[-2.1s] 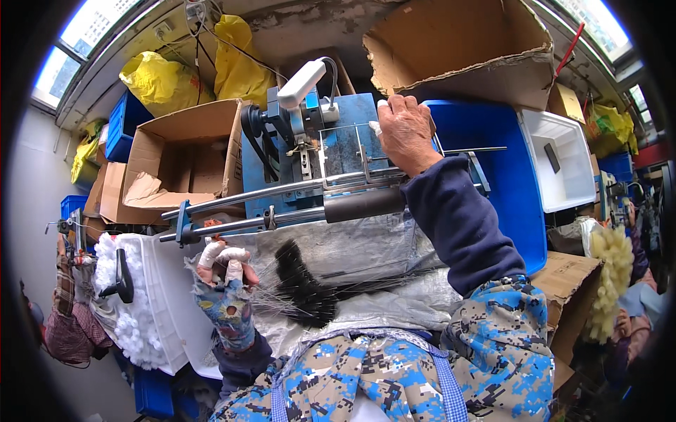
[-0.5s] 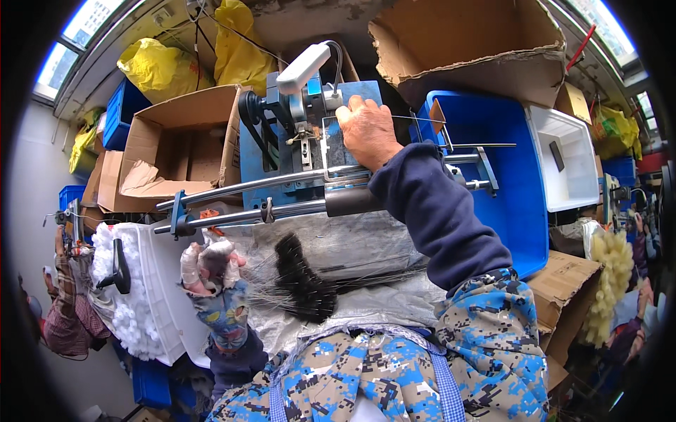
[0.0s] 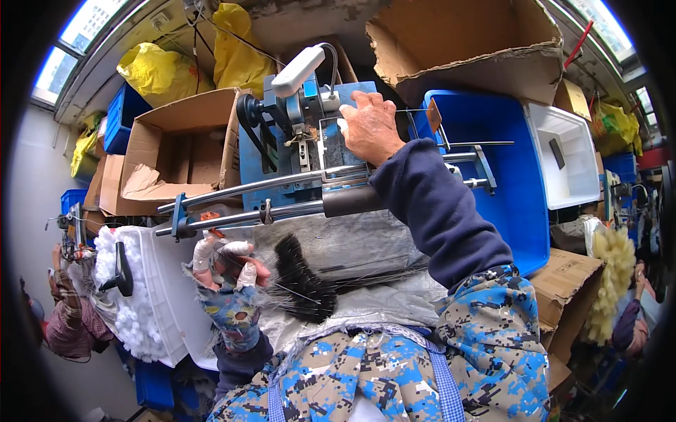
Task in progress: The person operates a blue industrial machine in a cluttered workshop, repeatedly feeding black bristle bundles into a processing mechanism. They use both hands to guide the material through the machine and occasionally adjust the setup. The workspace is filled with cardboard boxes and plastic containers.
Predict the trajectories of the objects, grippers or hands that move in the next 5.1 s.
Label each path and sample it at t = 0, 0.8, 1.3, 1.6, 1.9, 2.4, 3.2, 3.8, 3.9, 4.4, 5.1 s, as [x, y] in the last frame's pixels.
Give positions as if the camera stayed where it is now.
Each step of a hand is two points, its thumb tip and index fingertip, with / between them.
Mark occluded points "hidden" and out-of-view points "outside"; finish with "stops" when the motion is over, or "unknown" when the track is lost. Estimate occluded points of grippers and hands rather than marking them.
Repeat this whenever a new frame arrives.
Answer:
left hand: [247, 266]/[202, 233] [385, 112]/[403, 91] [415, 105]/[424, 87] [422, 104]/[427, 85] [415, 101]/[418, 72] [224, 250]/[214, 224] [276, 265]/[275, 234] [282, 272]/[284, 238] [282, 272]/[285, 238] [271, 269]/[272, 246] [276, 298]/[268, 267]
right hand: [343, 130]/[348, 116] [344, 159]/[343, 129] [348, 162]/[353, 136] [325, 166]/[332, 141] [330, 161]/[337, 137] [397, 128]/[392, 127] [345, 124]/[343, 120] [343, 126]/[341, 122] [343, 126]/[341, 122] [341, 123]/[339, 121] [334, 123]/[333, 120]

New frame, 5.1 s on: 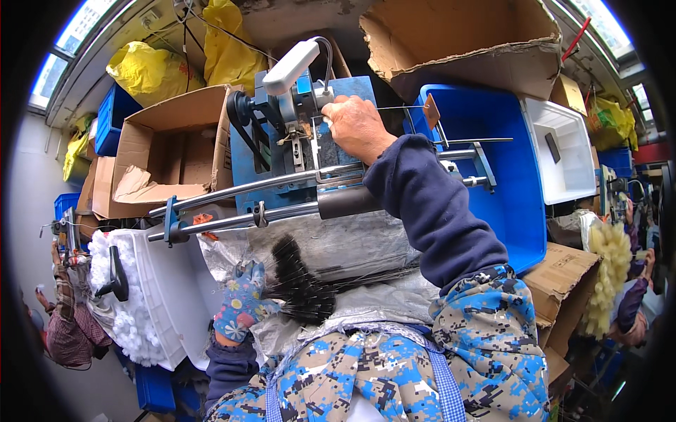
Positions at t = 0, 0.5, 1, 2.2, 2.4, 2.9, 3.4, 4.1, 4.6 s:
sliding metal carriage with dark grip: [355, 202] [358, 202] hidden [369, 198] [359, 201] stops
black wire-stem brush: [383, 108] [399, 107] hidden hidden hidden hidden hidden hidden hidden
black wire-stem brush: hidden hidden hidden hidden hidden hidden [291, 258] [382, 127] [393, 113]
left hand: [273, 298]/[264, 267] [270, 294]/[263, 270] [408, 128]/[421, 100] [418, 131]/[433, 100] [267, 224]/[261, 209] [261, 288]/[255, 271] [275, 284]/[262, 260] [276, 287]/[276, 274] [274, 288]/[272, 276]
right hand: [331, 119]/[330, 116] [349, 147]/[360, 112] [348, 142]/[346, 125] [356, 152]/[362, 135] [374, 120]/[377, 105] [410, 247]/[405, 241] [292, 276]/[282, 255] [384, 144]/[369, 132] [347, 122]/[343, 119]

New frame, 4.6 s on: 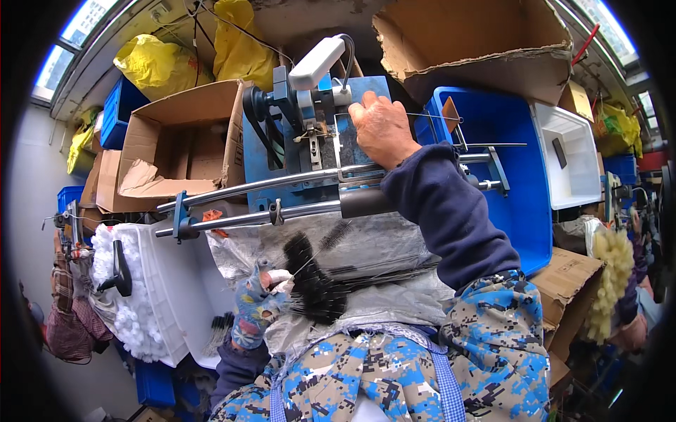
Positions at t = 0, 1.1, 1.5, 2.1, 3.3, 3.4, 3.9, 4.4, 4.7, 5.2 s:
black wire-stem brush: [410, 114] [407, 109] [407, 111] [422, 108] hidden hidden hidden hidden hidden hidden
black wire-stem brush: [328, 242] [342, 247] [343, 248] [338, 251] [339, 240] [337, 235] [367, 203] [405, 114] [404, 113] [409, 107]
left hand: [286, 287]/[284, 275] [301, 285]/[299, 275] [303, 285]/[300, 276] [296, 291]/[295, 282] [299, 286]/[299, 277] [295, 282]/[296, 275] [327, 292]/[327, 278] [276, 289]/[271, 263] stops
right hand: [363, 121]/[359, 117] [358, 119]/[351, 117] [359, 120]/[353, 117] [366, 136]/[372, 112] [396, 118]/[395, 103] [404, 122]/[398, 117] [372, 222]/[343, 218] [358, 120]/[351, 114] [354, 122]/[349, 120] [359, 119]/[354, 111]

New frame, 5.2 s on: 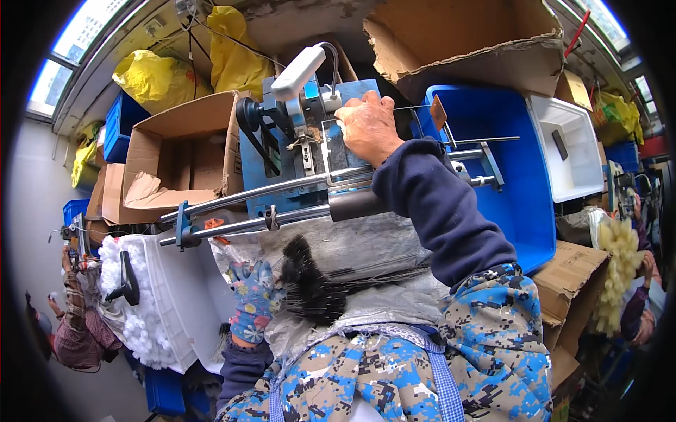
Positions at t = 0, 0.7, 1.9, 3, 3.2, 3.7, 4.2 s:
sliding metal carriage with dark grip: [367, 204] [324, 211] [369, 203] stops
black wire-stem brush: [397, 109] [362, 114] hidden hidden hidden hidden hidden
black wire-stem brush: hidden hidden hidden [392, 114] [390, 110] [408, 110] hidden
left hand: [279, 294]/[266, 268] [276, 289]/[270, 271] [327, 276]/[315, 248] [189, 290]/[175, 262] [201, 280]/[194, 254] [239, 267]/[235, 250] [295, 283]/[270, 252]
right hand: [348, 124]/[343, 117] [314, 161]/[329, 127] [327, 278]/[311, 263] [345, 127]/[340, 124] [341, 124]/[337, 121] [371, 160]/[375, 129] [390, 333]/[381, 325]

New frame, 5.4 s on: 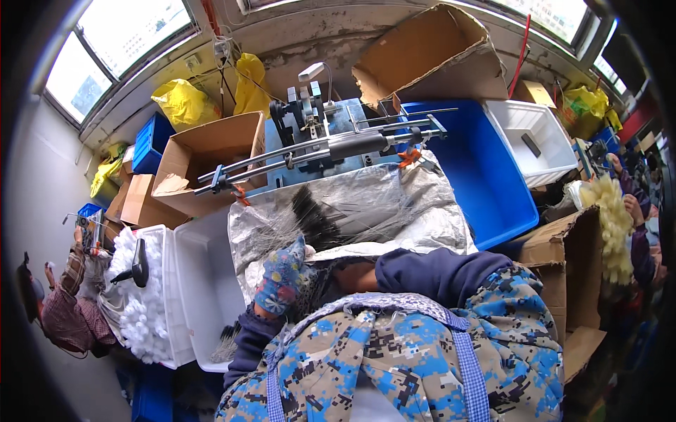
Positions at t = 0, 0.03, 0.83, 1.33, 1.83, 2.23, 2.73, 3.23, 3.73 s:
sliding metal carriage with dark grip: [356, 145] [356, 145] [356, 145] [356, 145] [356, 145] [354, 154] [359, 165] stops
metal wrench: hidden hidden hidden [390, 228] [419, 161] [442, 128] [424, 119] [419, 109] [419, 102]
left hand: [308, 265]/[309, 248] [309, 265]/[310, 247] [313, 263]/[316, 247] [318, 283]/[322, 266] [407, 180]/[409, 177] [400, 111]/[394, 86] [408, 117]/[403, 90] stops
right hand: [339, 282]/[341, 278] [339, 281]/[341, 278] [343, 282]/[341, 278] [396, 221]/[387, 231] [432, 148]/[420, 149] [444, 127]/[440, 124] [422, 120]/[420, 114] [416, 111]/[415, 106] [415, 106]/[413, 99]

